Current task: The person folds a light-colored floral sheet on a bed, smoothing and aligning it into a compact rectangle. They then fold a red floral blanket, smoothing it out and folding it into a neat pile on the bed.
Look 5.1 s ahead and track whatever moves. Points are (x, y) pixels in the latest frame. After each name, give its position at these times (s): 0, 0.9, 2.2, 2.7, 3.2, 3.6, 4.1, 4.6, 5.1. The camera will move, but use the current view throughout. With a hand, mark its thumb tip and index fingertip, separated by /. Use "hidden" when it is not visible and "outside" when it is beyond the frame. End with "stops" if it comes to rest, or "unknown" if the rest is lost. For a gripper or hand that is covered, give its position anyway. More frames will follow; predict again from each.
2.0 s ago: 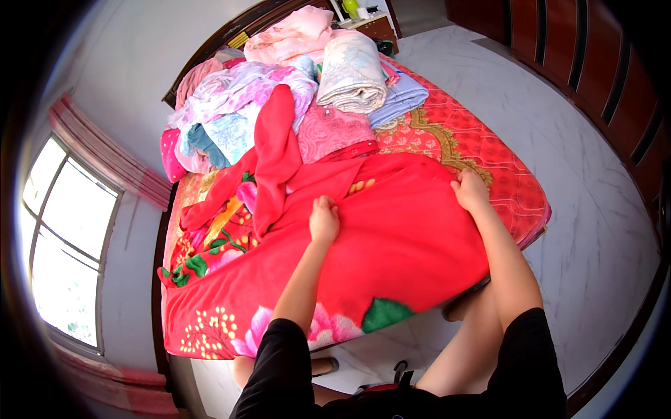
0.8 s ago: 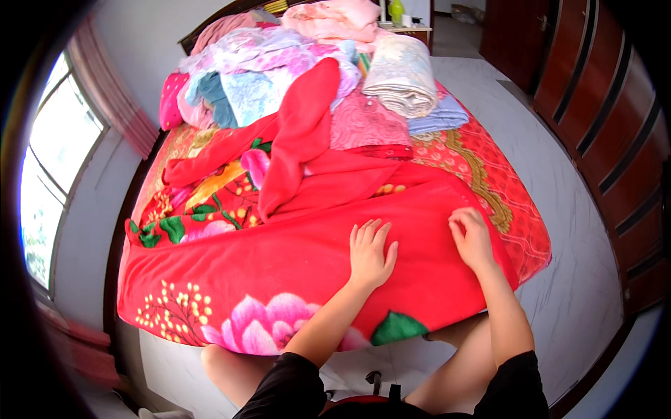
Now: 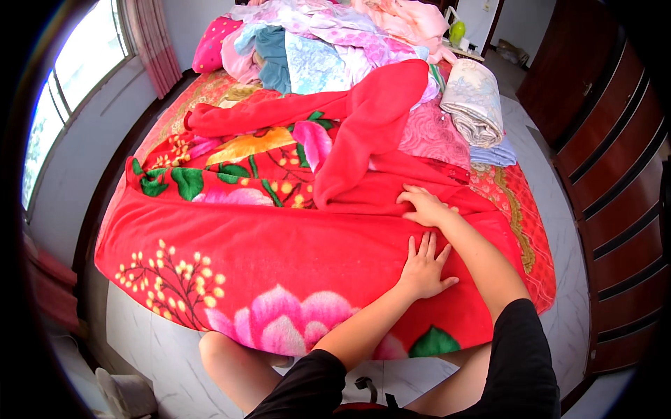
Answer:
red floral blanket: (309, 241) (321, 230) (357, 249) (366, 278) (322, 286) (320, 293) (372, 269) (347, 296) (344, 273)
left hand: (456, 278)/(446, 243) (429, 242)/(424, 225) (379, 201)/(349, 199) (287, 171)/(285, 165) (301, 359)/(292, 333) (263, 353)/(274, 330) (187, 189)/(201, 172) (302, 321)/(302, 302) (391, 308)/(401, 282)
right hand: (406, 212)/(401, 199) (476, 197)/(488, 179) (463, 287)/(474, 264) (516, 286)/(525, 262) (491, 286)/(504, 266) (457, 361)/(473, 330) (562, 177)/(568, 164) (482, 296)/(481, 287) (484, 226)/(480, 235)

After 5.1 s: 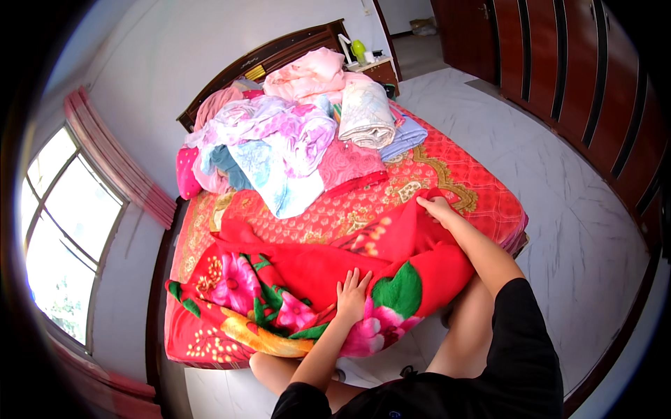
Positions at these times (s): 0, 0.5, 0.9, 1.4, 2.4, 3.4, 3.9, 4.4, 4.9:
red floral blanket: (325, 281) (324, 274) (338, 278) (344, 287) (343, 286) (290, 291) (263, 302) (247, 304) (231, 307)
left hand: (370, 292)/(369, 271) (370, 279)/(369, 270) (369, 280)/(366, 270) (386, 307)/(381, 301) (399, 296)/(397, 286) (269, 256)/(261, 259) (256, 336)/(240, 327) (263, 336)/(258, 327) (221, 319)/(222, 313)
right hand: (419, 198)/(424, 206) (432, 185)/(437, 185) (454, 240)/(462, 235) (459, 250)/(468, 245) (499, 260)/(495, 247) (377, 284)/(380, 271) (383, 276)/(385, 265) (285, 281)/(284, 271) (239, 276)/(242, 262)

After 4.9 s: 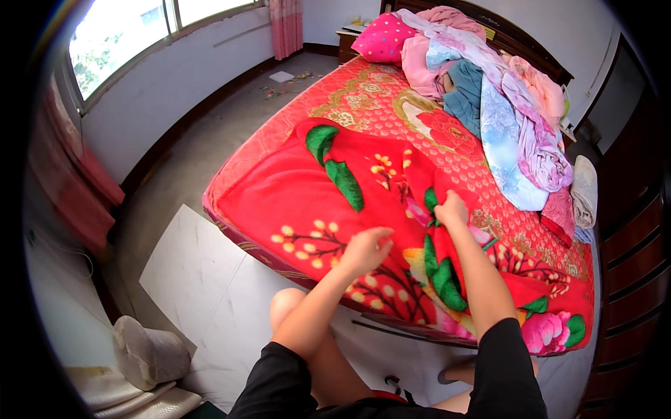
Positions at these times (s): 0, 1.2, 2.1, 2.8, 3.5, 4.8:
red floral blanket: (398, 230) (372, 232) (341, 212) (322, 201) (317, 213) (337, 230)
left hand: (387, 241)/(388, 231) (292, 201)/(296, 185) (266, 182)/(265, 169) (273, 174)/(279, 170) (260, 170)/(262, 151) (278, 196)/(293, 217)
right hand: (437, 207)/(448, 195) (390, 255)/(402, 240) (299, 152)/(306, 154) (303, 217)/(321, 190) (275, 259)/(282, 237) (394, 260)/(408, 233)

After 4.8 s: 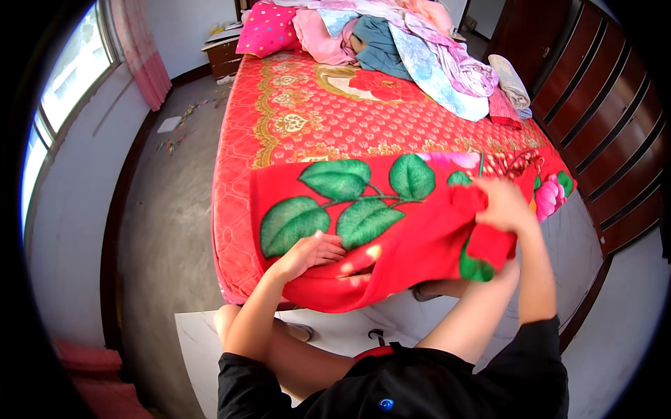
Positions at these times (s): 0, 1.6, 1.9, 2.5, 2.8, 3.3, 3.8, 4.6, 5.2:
red floral blanket: (409, 222) (359, 195) (359, 192) (376, 200) (396, 205) (394, 208) (390, 205) (380, 191) (365, 187)
left hand: (320, 232)/(341, 241) (306, 245)/(303, 239) (295, 233)/(294, 230) (248, 200)/(250, 200) (273, 214)/(270, 213) (279, 237)/(273, 229) (268, 239)/(268, 231) (339, 249)/(321, 220) (346, 251)/(330, 222)
right hand: (473, 213)/(467, 188) (301, 110)/(295, 100) (262, 142)/(253, 128) (414, 242)/(413, 227) (419, 236)/(421, 233) (382, 272)/(381, 264) (373, 240)/(368, 234) (363, 133)/(364, 124) (284, 122)/(285, 122)

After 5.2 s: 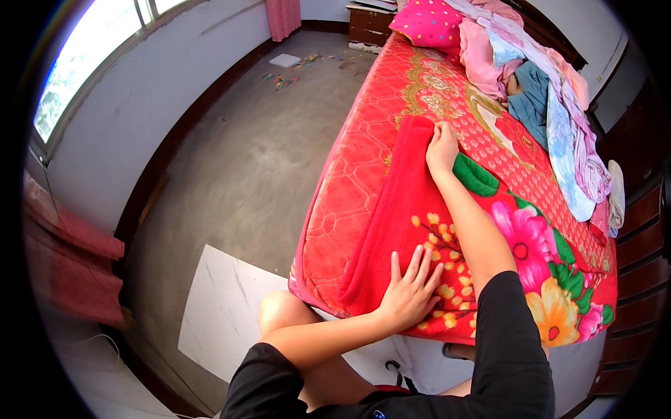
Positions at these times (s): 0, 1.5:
red floral blanket: (477, 241) (531, 284)
left hand: (438, 299)/(440, 265) (473, 316)/(487, 300)
right hand: (433, 131)/(433, 131) (466, 343)/(480, 319)

